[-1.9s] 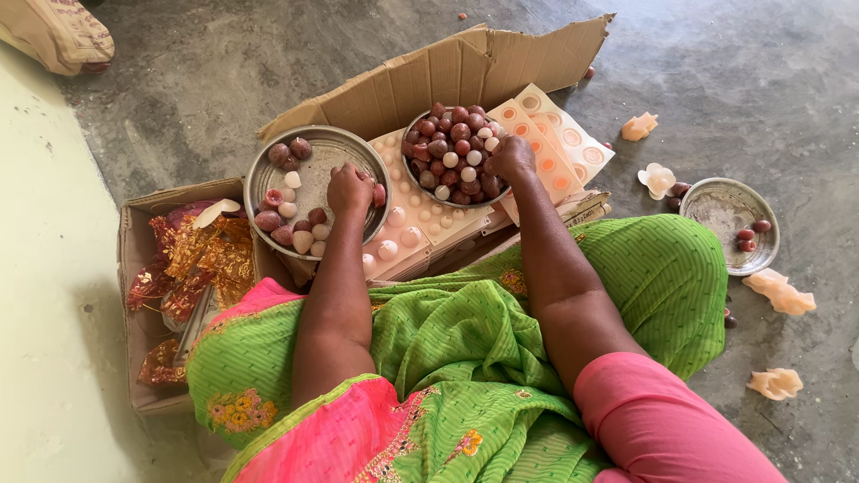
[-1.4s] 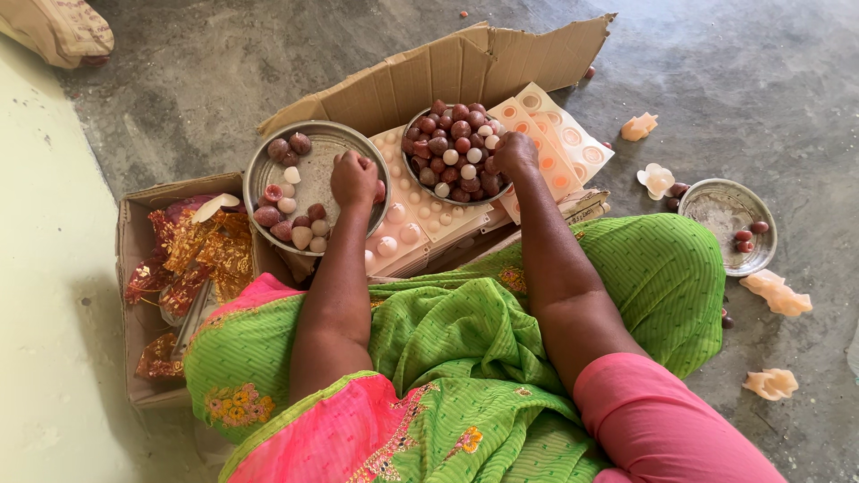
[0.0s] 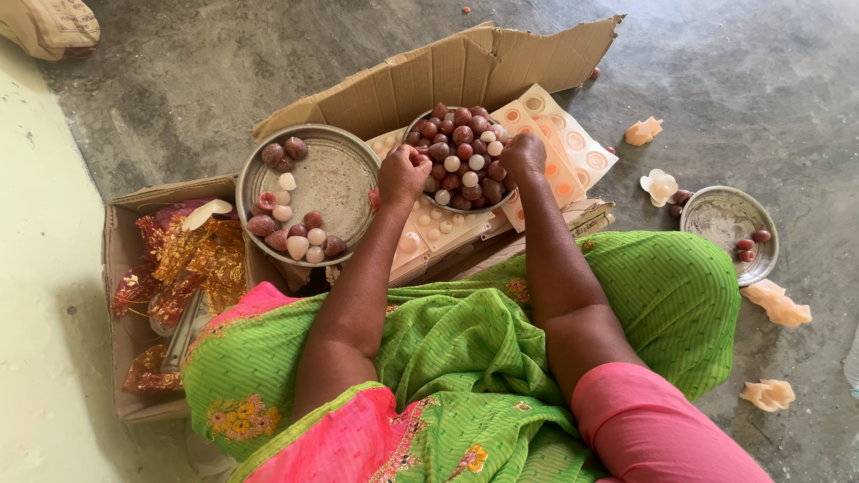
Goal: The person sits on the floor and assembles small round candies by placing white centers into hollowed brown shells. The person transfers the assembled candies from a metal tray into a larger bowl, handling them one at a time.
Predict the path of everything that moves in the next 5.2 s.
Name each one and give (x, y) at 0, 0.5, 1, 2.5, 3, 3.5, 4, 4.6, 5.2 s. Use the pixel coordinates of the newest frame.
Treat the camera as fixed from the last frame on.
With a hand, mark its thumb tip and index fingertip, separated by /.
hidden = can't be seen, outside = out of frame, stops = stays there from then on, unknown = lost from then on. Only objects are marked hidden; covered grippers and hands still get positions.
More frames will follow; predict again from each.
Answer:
large white candy: (297, 247) (297, 247) (297, 247) (297, 247) (297, 247) (297, 247) (297, 247) (310, 226) (322, 206)
left hand: (424, 158)/(415, 157) (427, 141)/(421, 146) (398, 167)/(385, 166) (417, 152)/(407, 155) (393, 152)/(388, 153) (314, 161)/(308, 162) (294, 210)/(292, 208) (300, 237)/(297, 232) (321, 230)/(314, 201)
right hand: (507, 152)/(507, 151) (429, 164)/(427, 144) (448, 196)/(444, 183) (441, 159)/(441, 146) (493, 146)/(497, 142) (481, 154)/(493, 141) (346, 215)/(343, 199) (297, 265)/(290, 233) (336, 208)/(329, 190)

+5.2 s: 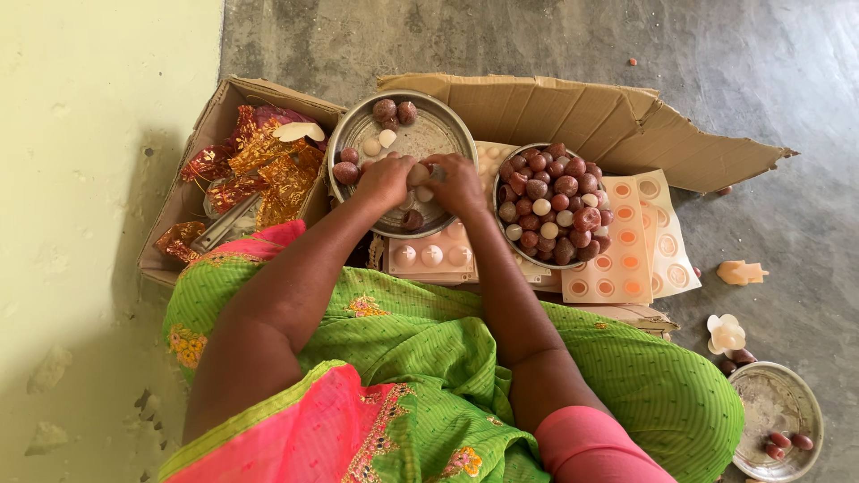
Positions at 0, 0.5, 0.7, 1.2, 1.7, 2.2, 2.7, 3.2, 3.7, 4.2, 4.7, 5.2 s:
large white candy: (417, 174) (417, 187) (428, 177) (460, 148) (544, 131) (572, 145) (538, 159) (532, 164) stops
oval brown candy: hidden hidden hidden hidden hidden (447, 175) (448, 174) (449, 172) (462, 165) (525, 149) (554, 169) hidden
left hand: (401, 193)/(409, 163) (398, 185)/(406, 168) (400, 188)/(405, 173) (412, 191)/(412, 173) (420, 184)/(423, 168) (444, 182)/(445, 176) (449, 181)/(452, 157) (451, 182)/(452, 163) (467, 156)/(455, 161) (453, 184)/(445, 176) (421, 203)/(421, 199) (429, 200)/(425, 192)
right hand: (427, 181)/(429, 160) (425, 201)/(418, 171) (412, 213)/(413, 167) (454, 156)/(459, 145) (551, 125)/(549, 113) (566, 145)/(574, 131) (533, 173)/(537, 149) (534, 174)/(532, 150) (473, 177)/(480, 134) (521, 155)/(532, 136) (544, 186)/(549, 177) (538, 190)/(546, 178)

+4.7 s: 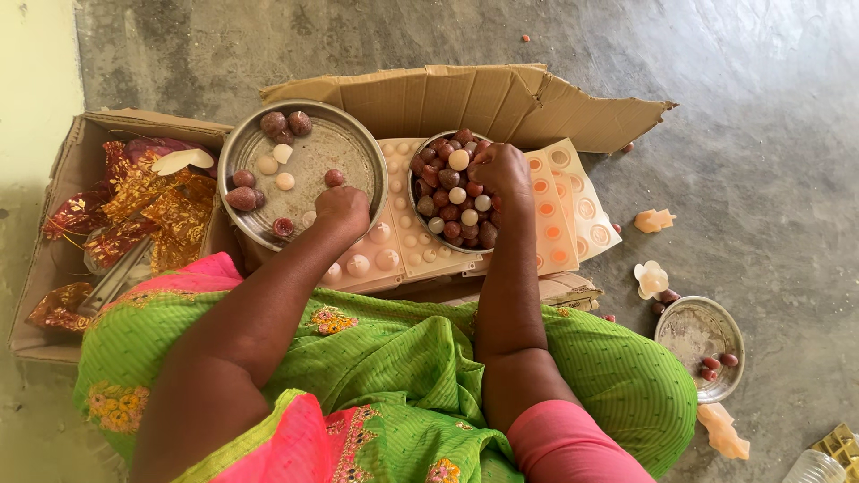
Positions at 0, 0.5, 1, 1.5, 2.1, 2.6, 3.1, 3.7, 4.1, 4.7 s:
small white candy: (309, 219) hidden hidden hidden hidden hidden (496, 159) hidden hidden hidden
small brown candy: (365, 203) (365, 203) (365, 203) (365, 203) (365, 203) (365, 203) (365, 203) (365, 203) (384, 193) (415, 178)
left hand: (355, 212)/(355, 208) (362, 208)/(357, 201) (405, 151)/(397, 160) (337, 195)/(333, 195) (321, 200)/(319, 198) (400, 168)/(393, 165) (370, 205)/(358, 193) (344, 228)/(337, 215) (366, 213)/(354, 195) (414, 199)/(405, 179)
right hand: (474, 176)/(478, 166) (469, 180)/(475, 168) (404, 175)/(403, 147) (502, 168)/(505, 151) (493, 183)/(501, 174) (426, 185)/(423, 159) (498, 161)/(500, 139) (480, 197)/(496, 183) (463, 197)/(487, 176) (435, 184)/(444, 170)

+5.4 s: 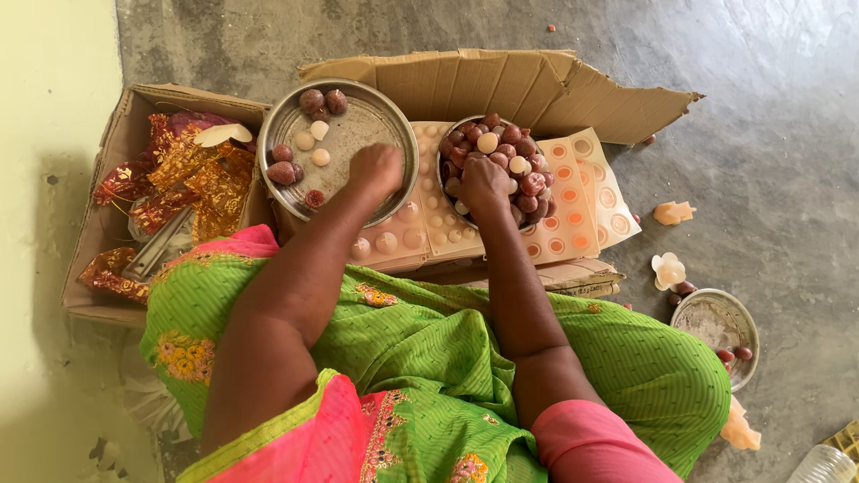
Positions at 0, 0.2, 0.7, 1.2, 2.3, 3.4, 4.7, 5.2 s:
left hand: (390, 166)/(390, 165) (395, 177)/(397, 180) (398, 185)/(401, 183) (455, 168)/(441, 156) (413, 149)/(406, 145) (411, 158)/(412, 145) (395, 150)/(392, 147) (448, 175)/(435, 159)
right hand: (458, 185)/(470, 176) (459, 190)/(465, 176) (466, 191)/(466, 184) (442, 187)/(445, 162) (503, 201)/(529, 191) (455, 180)/(456, 155) (525, 183)/(529, 173) (518, 184)/(526, 173)

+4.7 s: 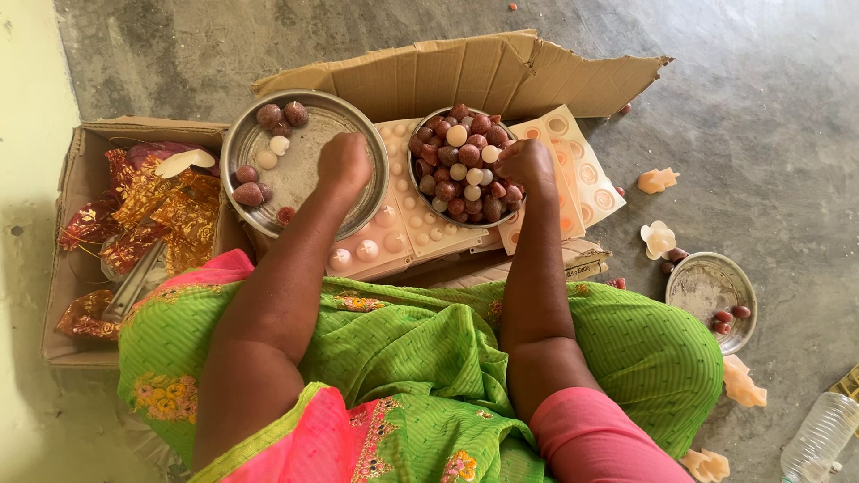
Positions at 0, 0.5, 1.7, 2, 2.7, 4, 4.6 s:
large brown candy: (268, 117) (268, 117) hidden hidden hidden (428, 137) (426, 140)
round white candy: hidden hidden (521, 121) (504, 120) (491, 126) hidden hidden
left hand: (363, 154)/(360, 151) (417, 174)/(402, 159) (303, 137)/(286, 103) (302, 139)/(283, 111) (296, 130)/(274, 113) (429, 126)/(429, 130) (430, 131)/(427, 133)
right hand: (500, 171)/(503, 161) (493, 173)/(500, 161) (517, 127)/(525, 112) (503, 133)/(508, 113) (493, 133)/(497, 119) (507, 143)/(507, 126) (516, 147)/(512, 134)

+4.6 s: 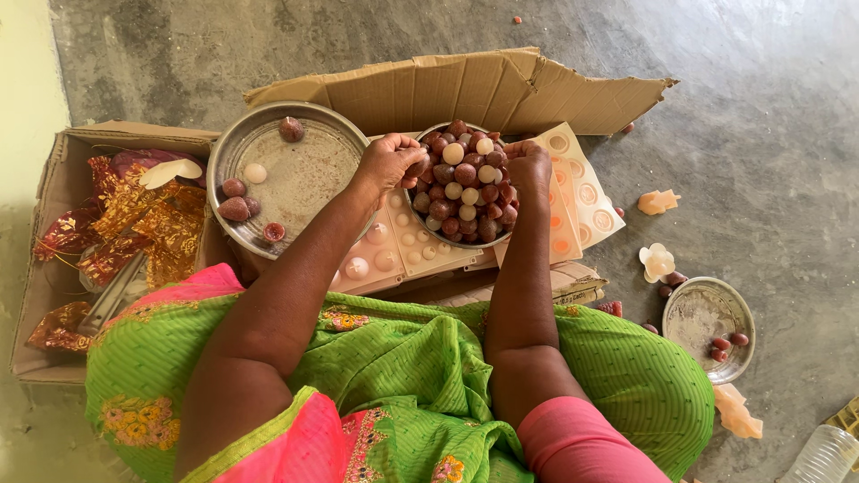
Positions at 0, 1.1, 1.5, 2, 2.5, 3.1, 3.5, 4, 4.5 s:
large brown pointed candy: (291, 129) (291, 129) (311, 132) (334, 136) (358, 140) hidden hidden hidden hidden
left hand: (423, 149)/(420, 150) (375, 136)/(360, 126) (322, 160)/(307, 116) (308, 156)/(311, 142) (378, 151)/(357, 131) (290, 166)/(285, 173) (270, 175)/(257, 177) (291, 164)/(282, 174) (316, 163)/(307, 166)
right hand: (512, 165)/(507, 151) (432, 164)/(445, 138) (420, 171)/(425, 149) (419, 170)/(423, 141) (397, 168)/(403, 125) (478, 145)/(486, 125) (481, 157)/(489, 142) (475, 156)/(488, 144) (472, 159)/(487, 145)

